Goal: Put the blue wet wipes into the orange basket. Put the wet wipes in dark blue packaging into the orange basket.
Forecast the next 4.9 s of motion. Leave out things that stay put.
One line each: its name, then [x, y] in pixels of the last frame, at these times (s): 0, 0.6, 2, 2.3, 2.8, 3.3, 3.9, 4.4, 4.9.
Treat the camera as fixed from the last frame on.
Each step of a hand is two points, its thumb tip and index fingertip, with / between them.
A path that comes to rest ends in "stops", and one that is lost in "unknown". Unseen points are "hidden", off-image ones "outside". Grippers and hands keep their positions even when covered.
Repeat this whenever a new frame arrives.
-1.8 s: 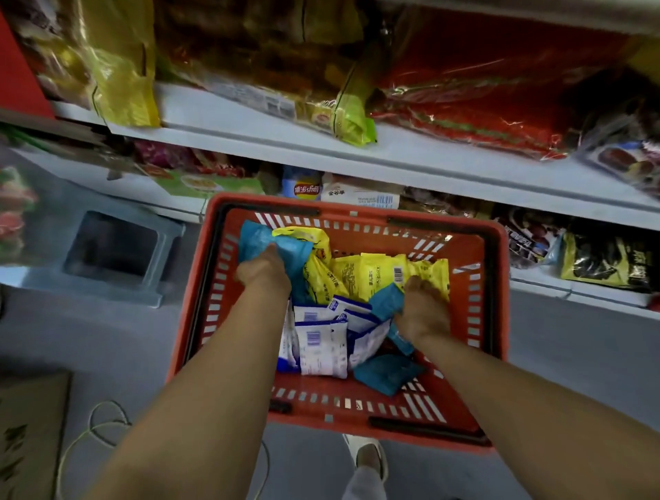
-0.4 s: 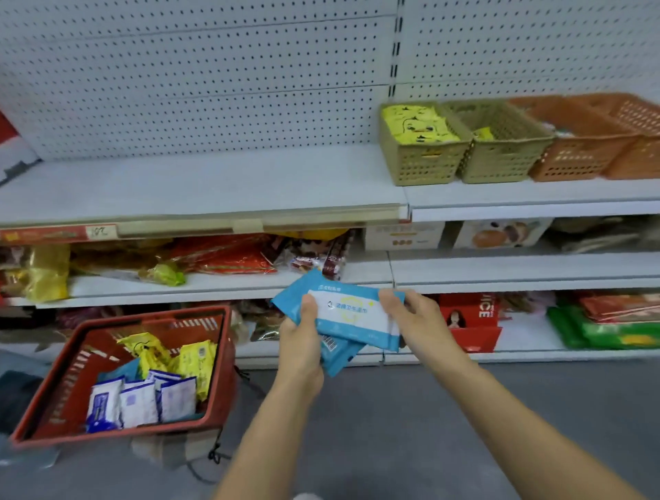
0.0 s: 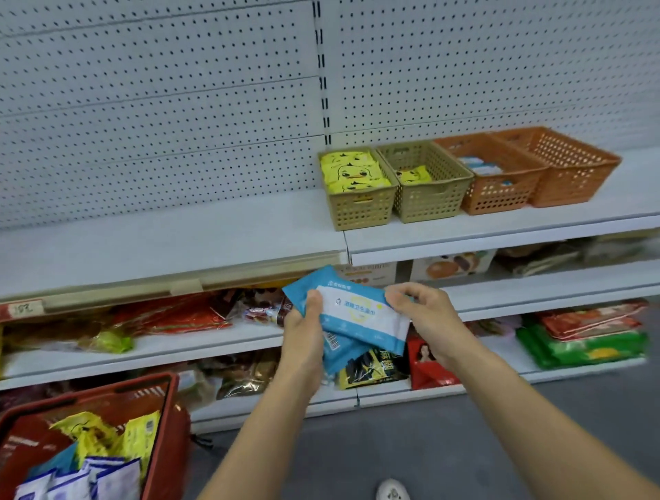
light blue wet wipes pack: [330, 335] [441, 196] [469, 139] [476, 136] [459, 157] [464, 158] stops
light blue wet wipes pack: [361, 313] [480, 183] [494, 177] stops
left hand: [318, 290]/[331, 298] [434, 167]/[440, 178] [451, 117]/[464, 132] [464, 138]/[451, 139] [470, 157]/[452, 143] [474, 166]/[457, 156] [445, 269]/[425, 257] [306, 395]/[291, 379] [78, 472]/[81, 465]
right hand: [385, 293]/[380, 298] [477, 173]/[477, 177] [481, 116]/[473, 140] [480, 134]/[477, 139] [469, 159]/[460, 160] [471, 161]/[469, 152] [473, 268]/[461, 257] [345, 373]/[336, 358] [125, 429]/[124, 420]

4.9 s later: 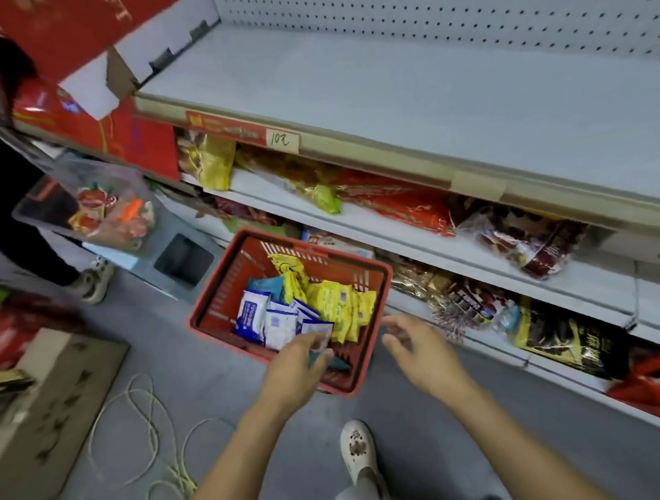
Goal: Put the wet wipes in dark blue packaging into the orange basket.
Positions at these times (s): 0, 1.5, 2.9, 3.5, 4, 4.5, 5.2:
dark blue and white alcohol wipes pack: hidden [406, 346] hidden hidden outside outside outside
dark blue and white alcohol wipes pack: [280, 328] [372, 362] hidden hidden outside outside outside
left hand: [331, 350]/[325, 336] [370, 343]/[381, 343] unknown
right hand: [383, 337]/[378, 323] [413, 389]/[409, 381] unknown

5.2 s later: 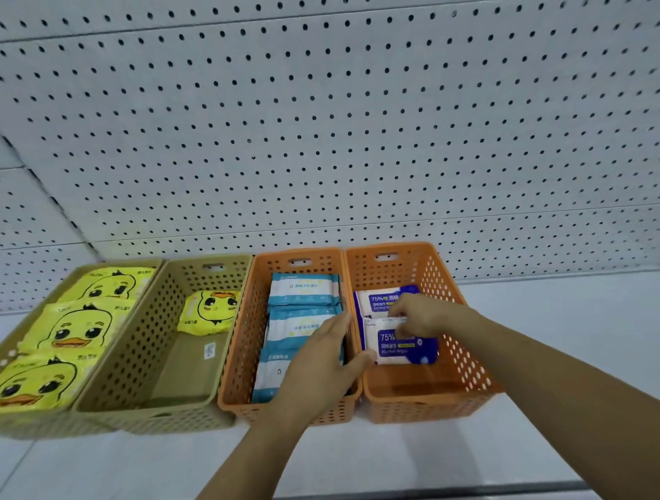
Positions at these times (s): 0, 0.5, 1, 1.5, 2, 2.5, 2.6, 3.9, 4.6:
left hand: [378, 348]/[365, 303] [376, 348]/[356, 305] [296, 467]/[290, 405] outside outside outside outside outside outside
right hand: [395, 337]/[391, 328] [391, 349]/[380, 333] [342, 449]/[343, 405] outside outside outside outside outside outside

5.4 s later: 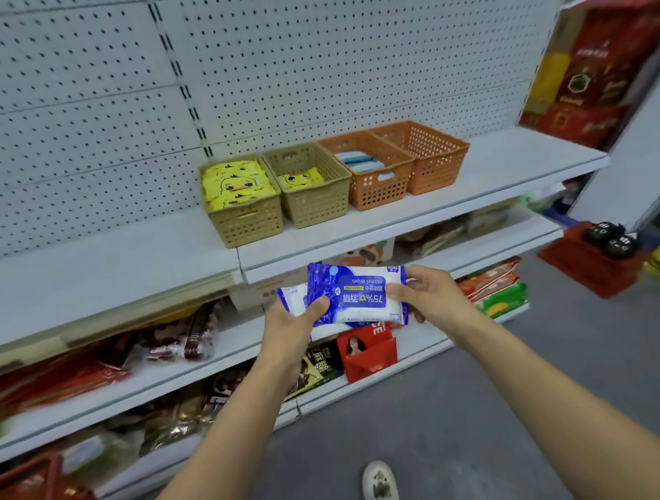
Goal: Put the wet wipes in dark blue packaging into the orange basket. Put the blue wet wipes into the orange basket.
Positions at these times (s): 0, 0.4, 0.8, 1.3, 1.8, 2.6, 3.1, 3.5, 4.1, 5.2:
dark blue and white alcohol wipes pack: [358, 294] [418, 186] [447, 108] [428, 164] stops
dark blue and white alcohol wipes pack: [306, 311] [377, 200] [397, 144] [381, 137] [391, 135] [396, 148] [404, 152] stops
left hand: [328, 300]/[323, 295] [393, 190]/[388, 187] [386, 133]/[390, 131] [370, 125]/[367, 131] [378, 126]/[376, 134] [408, 147]/[391, 134] [409, 147]/[396, 142] [407, 178]/[401, 174] [360, 336]/[340, 322] outside
right hand: [387, 284]/[387, 275] [422, 184]/[421, 181] [457, 107]/[455, 107] [425, 163]/[419, 165] [410, 113]/[408, 129] [403, 147]/[406, 142] [405, 147]/[403, 141] [426, 180]/[423, 164] [392, 327]/[385, 310] outside

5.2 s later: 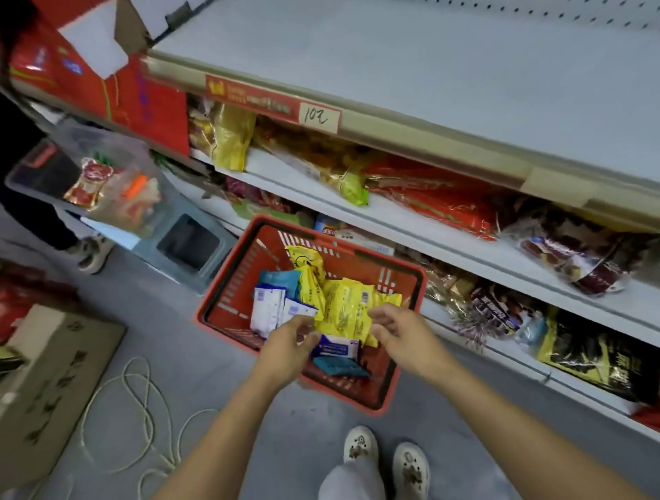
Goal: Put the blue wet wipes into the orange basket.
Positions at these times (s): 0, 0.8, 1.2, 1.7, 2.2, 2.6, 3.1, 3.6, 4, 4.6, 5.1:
dark blue and white alcohol wipes pack: [299, 314] [287, 323] [310, 328] outside outside hidden hidden hidden outside hidden hidden
dark blue and white alcohol wipes pack: [268, 309] [263, 316] [280, 313] [496, 495] outside hidden hidden hidden hidden hidden hidden
left hand: [318, 334]/[313, 321] [271, 309]/[274, 288] [286, 301]/[278, 298] [495, 419]/[516, 428] outside unknown
right hand: [372, 326]/[365, 316] [301, 320]/[307, 314] [328, 330]/[335, 332] outside/[526, 487] outside unknown

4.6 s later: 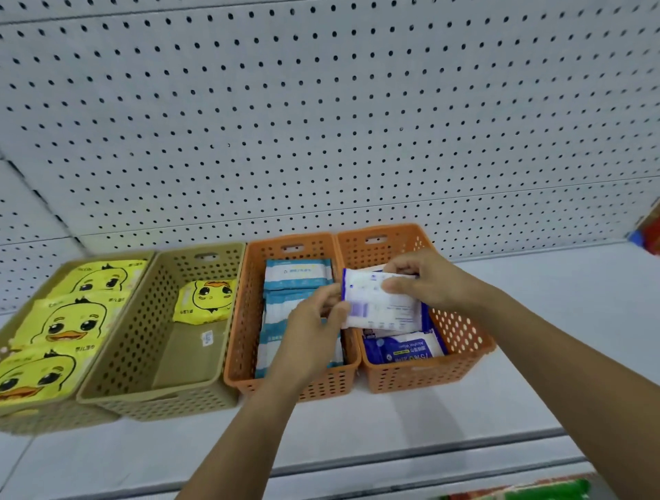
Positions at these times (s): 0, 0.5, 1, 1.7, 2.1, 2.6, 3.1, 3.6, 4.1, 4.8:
dark blue and white alcohol wipes pack: [382, 300] [393, 265] [398, 303] [395, 317] [376, 368] hidden hidden hidden hidden hidden
left hand: [347, 299]/[356, 288] [343, 261]/[360, 280] [367, 298]/[364, 282] [384, 362]/[351, 322] outside outside outside outside outside outside
right hand: [382, 283]/[382, 285] [397, 263]/[396, 255] [394, 286]/[396, 284] [388, 332]/[386, 321] outside outside outside outside outside outside

